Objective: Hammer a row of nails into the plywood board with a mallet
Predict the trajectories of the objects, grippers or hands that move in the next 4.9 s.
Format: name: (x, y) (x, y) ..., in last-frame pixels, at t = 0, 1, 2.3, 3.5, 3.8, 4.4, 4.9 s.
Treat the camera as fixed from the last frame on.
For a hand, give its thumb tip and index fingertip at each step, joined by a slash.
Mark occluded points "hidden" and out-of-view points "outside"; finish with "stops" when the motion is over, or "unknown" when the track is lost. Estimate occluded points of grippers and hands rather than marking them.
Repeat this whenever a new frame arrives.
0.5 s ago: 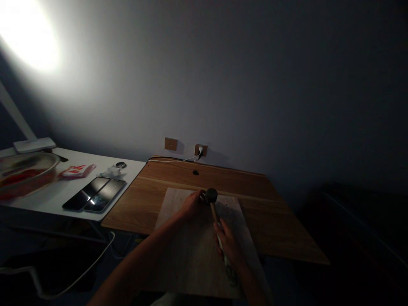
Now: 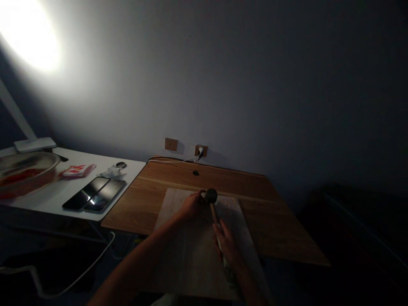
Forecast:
rubber mallet: (216, 221) (220, 222) (219, 222) (210, 217) (209, 218) (221, 215) (221, 217)
left hand: (201, 204)/(206, 193) (193, 207)/(202, 205) (194, 200)/(198, 200) (195, 203)/(199, 196) (195, 202)/(198, 196) (201, 217)/(206, 213) (197, 208)/(201, 209)
right hand: (212, 221)/(216, 218) (217, 224)/(218, 221) (216, 224)/(214, 222) (207, 217)/(208, 215) (206, 218)/(208, 215) (217, 217)/(216, 218) (217, 219)/(218, 217)

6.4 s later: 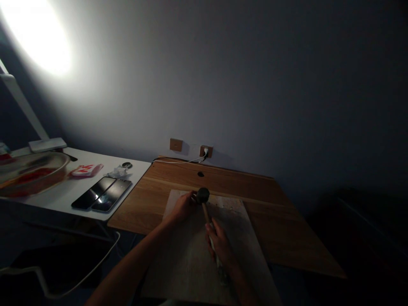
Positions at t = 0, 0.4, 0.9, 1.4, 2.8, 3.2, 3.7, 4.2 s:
rubber mallet: (208, 220) (208, 221) (234, 218) (218, 221) (202, 219) (202, 218) (232, 215) (219, 217)
left hand: (193, 204)/(197, 196) (192, 204)/(198, 196) (214, 229)/(218, 228) (186, 202)/(191, 202) (186, 205)/(192, 193) (186, 203)/(192, 193) (213, 236)/(214, 236) (184, 203)/(189, 201)
right hand: (206, 221)/(205, 220) (206, 222)/(207, 219) (229, 219)/(229, 219) (215, 222)/(213, 222) (198, 220)/(199, 216) (199, 220)/(200, 216) (228, 216)/(229, 222) (215, 220)/(214, 220)

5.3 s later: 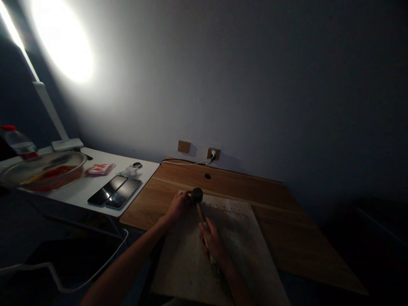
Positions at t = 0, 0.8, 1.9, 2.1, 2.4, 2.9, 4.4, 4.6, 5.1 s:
rubber mallet: (202, 219) (231, 248) (224, 250) stops
plywood board: (212, 247) (212, 247) (229, 245) (254, 245) (286, 242) (285, 243) (212, 245) stops
small metal nail: (189, 198) hidden (258, 204) (258, 204) (258, 204) (258, 204) (258, 204) (258, 204) (192, 203)
left hand: (188, 203)/(193, 194) (188, 202)/(191, 197) (187, 242)/(192, 234) (214, 243)/(221, 239) (251, 249)/(254, 241) (263, 253)/(261, 246) (174, 233)/(180, 230) (177, 221)/(180, 216) (191, 203)/(192, 199)
right hand: (199, 221)/(200, 221) (228, 261)/(225, 251) (303, 290)/(301, 274) (330, 304)/(328, 288) outside/(346, 299) (374, 305)/(370, 305) (290, 294)/(284, 296) (281, 267)/(278, 270) (247, 211)/(245, 212)

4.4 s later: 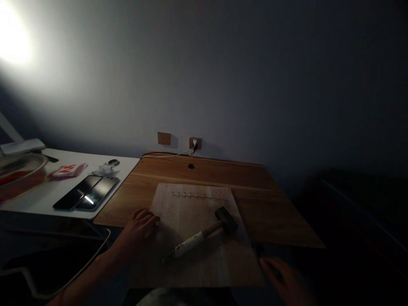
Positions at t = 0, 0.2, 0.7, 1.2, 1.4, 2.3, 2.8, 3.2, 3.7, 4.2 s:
small metal nail: (179, 195) (179, 195) (179, 195) (179, 195) (179, 195) (179, 195) (180, 193) (181, 186) hidden hidden
small metal nail: (210, 196) (210, 196) (210, 196) (210, 196) (210, 196) (210, 196) (210, 196) (211, 186) hidden hidden
left hand: (154, 227)/(160, 223) (157, 214)/(160, 209) (173, 195)/(173, 191) (172, 196)/(173, 193) (172, 196)/(173, 193) (174, 181)/(174, 182) (177, 197)/(179, 194) (180, 187)/(179, 190) (183, 193)/(182, 192) (183, 195)/(183, 196)
right hand: (263, 262)/(259, 264) (256, 240)/(254, 243) (227, 195)/(225, 196) (220, 195)/(221, 196) (221, 195)/(221, 196) (225, 182)/(223, 188) (211, 195)/(214, 196) (212, 184)/(211, 189) (204, 193)/(206, 195) (208, 180)/(205, 187)

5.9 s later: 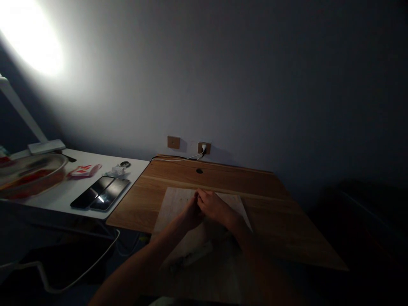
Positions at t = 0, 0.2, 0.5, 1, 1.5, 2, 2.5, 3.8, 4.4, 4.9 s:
rubber mallet: (209, 247) (209, 247) (209, 247) (209, 247) (209, 247) (209, 247) (209, 247) (221, 246) (242, 259) (255, 238)
plywood board: (203, 241) (203, 241) (203, 241) (203, 241) (200, 242) (166, 226) (165, 226) (207, 238) stops
right hand: (198, 198)/(193, 200) (202, 199)/(198, 196) (222, 211)/(218, 206) (250, 234)/(246, 229) (251, 243)/(250, 236) (206, 236)/(206, 226) (209, 238)/(208, 227) (212, 247)/(208, 238) (235, 259)/(232, 250) (247, 246)/(259, 231)

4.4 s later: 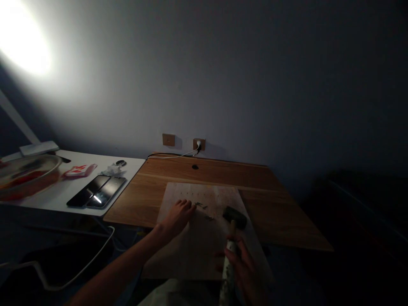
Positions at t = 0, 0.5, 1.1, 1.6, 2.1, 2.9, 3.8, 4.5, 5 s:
rubber mallet: (231, 241) (243, 225) (240, 226) (240, 227) (236, 228) (236, 232) (244, 227) (245, 227) (241, 220)
left hand: (188, 214)/(196, 211) (192, 199)/(198, 199) (207, 207)/(209, 209) (199, 207)/(205, 206) (197, 220)/(202, 222) (213, 211)/(218, 209) (223, 194)/(227, 195) stops
right hand: (228, 244)/(226, 238) (240, 233)/(251, 219) (237, 235)/(241, 223) (237, 236)/(242, 224) (237, 243)/(238, 227) (238, 247)/(239, 228) (244, 235)/(246, 223) (243, 233)/(244, 223) (237, 221)/(236, 217)

